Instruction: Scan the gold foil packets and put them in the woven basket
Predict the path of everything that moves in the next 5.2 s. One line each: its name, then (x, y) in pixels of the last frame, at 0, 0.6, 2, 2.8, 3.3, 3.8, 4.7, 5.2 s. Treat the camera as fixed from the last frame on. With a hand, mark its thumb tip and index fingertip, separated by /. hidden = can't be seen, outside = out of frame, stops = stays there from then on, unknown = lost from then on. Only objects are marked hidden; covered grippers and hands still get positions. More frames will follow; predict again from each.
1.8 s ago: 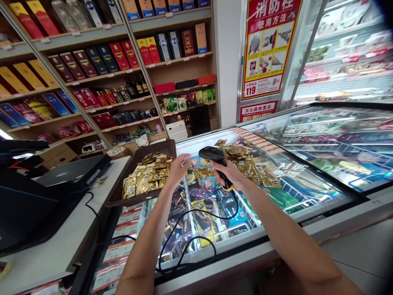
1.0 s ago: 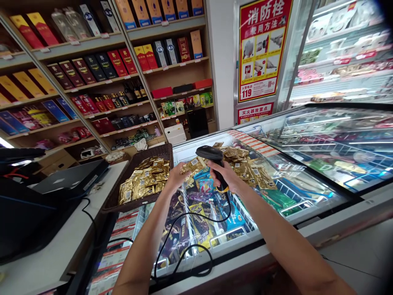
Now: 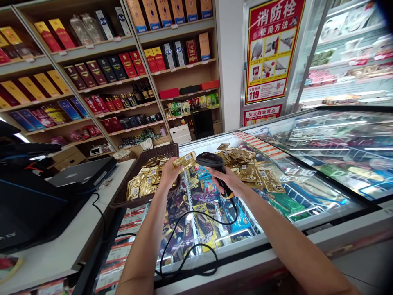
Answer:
black handheld barcode scanner: (212, 163) (214, 163) (228, 154) (211, 163) (209, 165) (209, 165) (209, 166) (220, 156)
gold foil packet: (185, 161) (158, 162) hidden hidden hidden hidden hidden hidden
gold foil packet: hidden hidden (198, 162) (181, 157) (182, 159) (182, 159) hidden hidden
left hand: (182, 165)/(180, 162) (169, 162)/(160, 158) (197, 165)/(194, 162) (179, 159)/(175, 156) (179, 160)/(176, 158) (180, 161)/(176, 159) (152, 157)/(147, 156) unknown
right hand: (208, 171)/(216, 181) (209, 169)/(217, 180) (219, 156)/(224, 163) (206, 171)/(211, 178) (206, 174)/(210, 181) (205, 176)/(208, 179) (205, 173)/(210, 179) (214, 160)/(219, 173)

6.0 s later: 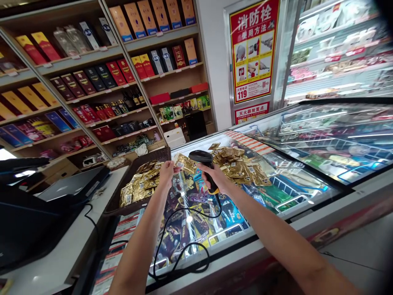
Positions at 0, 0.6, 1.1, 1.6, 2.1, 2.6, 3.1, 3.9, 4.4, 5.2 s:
black handheld barcode scanner: (203, 160) (200, 161) (198, 163) (197, 164) (198, 162) (202, 157) (202, 159) (196, 165) stops
gold foil packet: (185, 163) (174, 156) (172, 156) (171, 157) hidden hidden hidden hidden hidden hidden
gold foil packet: hidden hidden hidden hidden hidden hidden (187, 161) (175, 164) (175, 166) (162, 164)
left hand: (175, 161)/(176, 164) (165, 164)/(164, 162) (166, 158)/(166, 163) (162, 161)/(163, 162) (171, 157)/(172, 156) unknown
right hand: (197, 165)/(204, 175) (196, 167)/(203, 176) (194, 170)/(202, 181) (195, 171)/(201, 181) (196, 168)/(200, 176) (197, 161)/(203, 172) (199, 164)/(202, 174) (192, 174)/(199, 181) stops

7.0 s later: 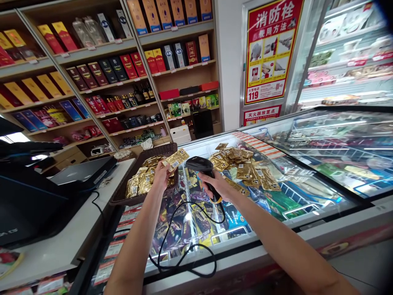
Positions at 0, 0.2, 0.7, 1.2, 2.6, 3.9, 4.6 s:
black handheld barcode scanner: (201, 167) (200, 168) (200, 170) (199, 170) (218, 155) (199, 171) (199, 171)
gold foil packet: hidden hidden hidden hidden (207, 177) (180, 156) (158, 158)
left hand: (171, 164)/(166, 162) (172, 164)/(167, 162) (171, 164)/(167, 162) (170, 164)/(166, 162) (213, 181)/(212, 176) (174, 158)/(174, 156) (153, 160)/(151, 157)
right hand: (198, 175)/(204, 182) (197, 177)/(205, 186) (196, 179)/(205, 189) (196, 179)/(205, 188) (217, 156)/(213, 164) (197, 183)/(202, 186) (197, 183)/(204, 188)

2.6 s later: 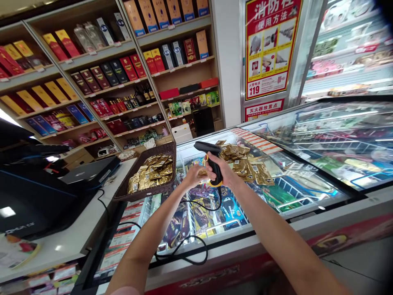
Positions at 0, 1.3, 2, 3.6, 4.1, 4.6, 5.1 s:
black handheld barcode scanner: (209, 152) (192, 167) (192, 168) (203, 154) (200, 157) (195, 162) (194, 163)
gold foil packet: (203, 174) (175, 154) (156, 156) hidden hidden hidden hidden
left hand: (209, 177)/(207, 172) (170, 156)/(171, 154) (152, 159)/(150, 155) unknown
right hand: (208, 153)/(206, 160) (189, 178)/(195, 182) (190, 178)/(197, 183) (197, 160)/(202, 169) (195, 164)/(200, 171) (191, 171)/(198, 179) (191, 172)/(197, 179)

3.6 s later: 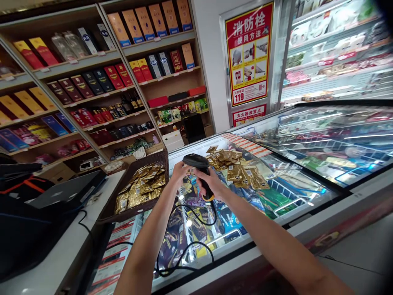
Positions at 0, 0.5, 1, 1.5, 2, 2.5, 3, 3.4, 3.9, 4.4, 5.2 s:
black handheld barcode scanner: (198, 164) (195, 167) (190, 173) (190, 174) (191, 175) (199, 165) (199, 165) (197, 166) (185, 182) (184, 184) (187, 176)
gold foil packet: hidden (175, 189) (175, 189) (175, 189) (175, 189) (182, 179) (189, 181) (177, 171) (160, 173) (161, 174) hidden
right hand: (193, 171)/(198, 180) (191, 175)/(196, 182) (187, 184)/(195, 191) (187, 184)/(194, 191) (188, 184)/(196, 191) (194, 171)/(201, 182) (194, 171)/(199, 180) (192, 174)/(199, 183) (183, 192)/(194, 198) (183, 196)/(194, 202) (186, 187)/(194, 193)

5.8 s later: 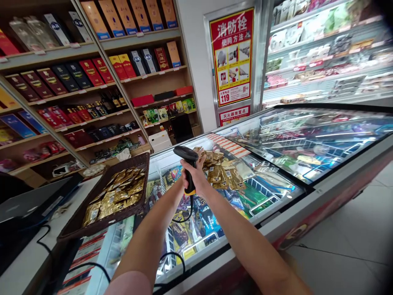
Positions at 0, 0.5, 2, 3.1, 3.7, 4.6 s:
black handheld barcode scanner: (174, 170) (182, 163) (164, 182) (191, 165) (194, 164) (160, 190)
gold foil packet: hidden hidden (124, 182) (170, 191) (168, 181) (144, 177)

